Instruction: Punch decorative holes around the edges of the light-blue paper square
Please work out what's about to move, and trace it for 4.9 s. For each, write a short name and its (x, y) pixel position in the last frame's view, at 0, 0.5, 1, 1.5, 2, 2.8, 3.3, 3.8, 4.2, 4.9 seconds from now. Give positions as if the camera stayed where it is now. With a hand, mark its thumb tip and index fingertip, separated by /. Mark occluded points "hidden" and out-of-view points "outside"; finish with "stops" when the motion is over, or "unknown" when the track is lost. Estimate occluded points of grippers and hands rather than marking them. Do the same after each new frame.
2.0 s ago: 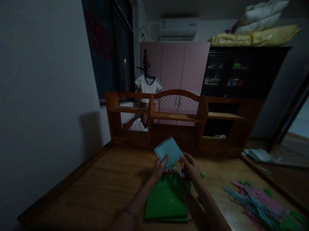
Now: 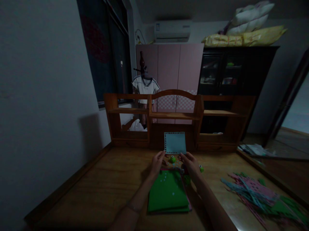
light-blue paper square: (175, 143) (174, 143) (171, 145) (169, 148) (169, 147) (169, 146) (168, 147) (170, 146) (165, 145) (157, 143)
left hand: (165, 152)/(167, 156) (169, 155)/(170, 156) (171, 157)/(170, 158) (172, 158)/(171, 160) (170, 156)/(170, 161) (168, 155)/(168, 162) (168, 156)/(169, 165) (168, 156)/(169, 165) (166, 154)/(167, 162) (160, 151)/(163, 159)
right hand: (183, 154)/(181, 155) (182, 155)/(181, 156) (181, 155)/(179, 157) (179, 156)/(178, 157) (178, 158)/(177, 159) (178, 157)/(177, 159) (178, 157)/(177, 158) (179, 156)/(178, 158) (185, 152)/(181, 156) (180, 166)/(187, 165)

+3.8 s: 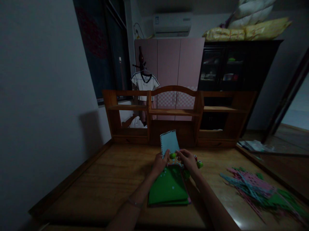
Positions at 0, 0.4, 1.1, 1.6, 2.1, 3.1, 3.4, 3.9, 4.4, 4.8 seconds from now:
light-blue paper square: (169, 142) (165, 141) (157, 139) (155, 140) (154, 140) (159, 139) (159, 140) (160, 140) (162, 140) (163, 141)
red craft punch: hidden hidden hidden (187, 158) (188, 148) (181, 150) (181, 150) (179, 153) (177, 158) (178, 159)
left hand: (168, 152)/(169, 160) (166, 149)/(167, 157) (159, 147)/(162, 155) (158, 146)/(161, 154) (158, 146)/(161, 154) (163, 148)/(165, 154) (165, 149)/(166, 152) (166, 150)/(167, 153) (168, 151)/(169, 154) (169, 152)/(170, 154)
right hand: (179, 152)/(177, 154) (185, 148)/(181, 151) (180, 161)/(187, 161) (181, 160)/(186, 162) (192, 145)/(188, 150) (182, 150)/(179, 145) (181, 151)/(180, 146) (176, 155)/(177, 151) (175, 160)/(174, 158) (175, 160)/(174, 160)

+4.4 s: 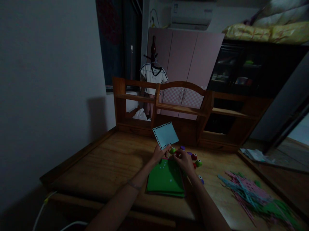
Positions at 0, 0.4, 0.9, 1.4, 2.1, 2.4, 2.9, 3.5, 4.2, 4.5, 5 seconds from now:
purple craft punch: (185, 157) (185, 157) (185, 157) (185, 157) (185, 157) (185, 157) (185, 157) (185, 157) (183, 147) (182, 143) (181, 136)
right hand: (175, 155)/(175, 153) (175, 156)/(175, 155) (175, 156)/(175, 157) (176, 155)/(175, 157) (176, 155)/(175, 156) (176, 154)/(175, 155) (206, 149)/(205, 148) (198, 164)/(197, 160) (185, 156)/(183, 152) unknown

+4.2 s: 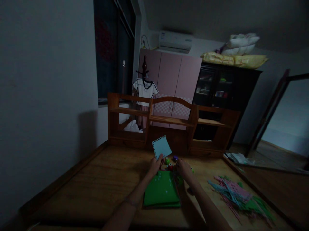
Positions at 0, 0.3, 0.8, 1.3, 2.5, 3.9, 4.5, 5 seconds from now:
light-blue paper square: (161, 147) (161, 147) (155, 144) (155, 146) (156, 147) (155, 147) (158, 149) (160, 148)
purple craft punch: (176, 158) (175, 153) (174, 147) (172, 152) hidden hidden (167, 156) (168, 157)

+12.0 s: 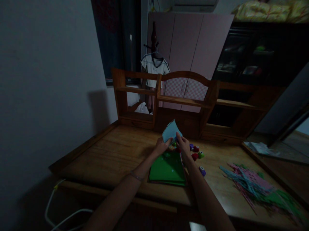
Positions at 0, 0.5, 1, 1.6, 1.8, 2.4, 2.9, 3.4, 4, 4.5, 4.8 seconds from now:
purple craft punch: (176, 139) (177, 139) (177, 139) (179, 139) (179, 139) (179, 139) (179, 140) (180, 140) (185, 138) (184, 138) (182, 138)
left hand: (172, 138)/(172, 137) (172, 138)/(173, 137) (172, 139)/(173, 138) (172, 139)/(173, 138) (172, 139)/(173, 138) (172, 139)/(172, 137) (173, 140)/(173, 138) (173, 140)/(174, 138) (170, 138)/(170, 141) (169, 136)/(168, 138) (164, 132)/(165, 135)
right hand: (178, 136)/(177, 141) (178, 136)/(177, 141) (178, 136)/(178, 141) (183, 135)/(180, 140) (182, 135)/(179, 140) (181, 135)/(179, 141) (181, 135)/(179, 140) (182, 135)/(180, 140) (189, 133)/(183, 136) (188, 134)/(182, 137) (186, 133)/(179, 135)

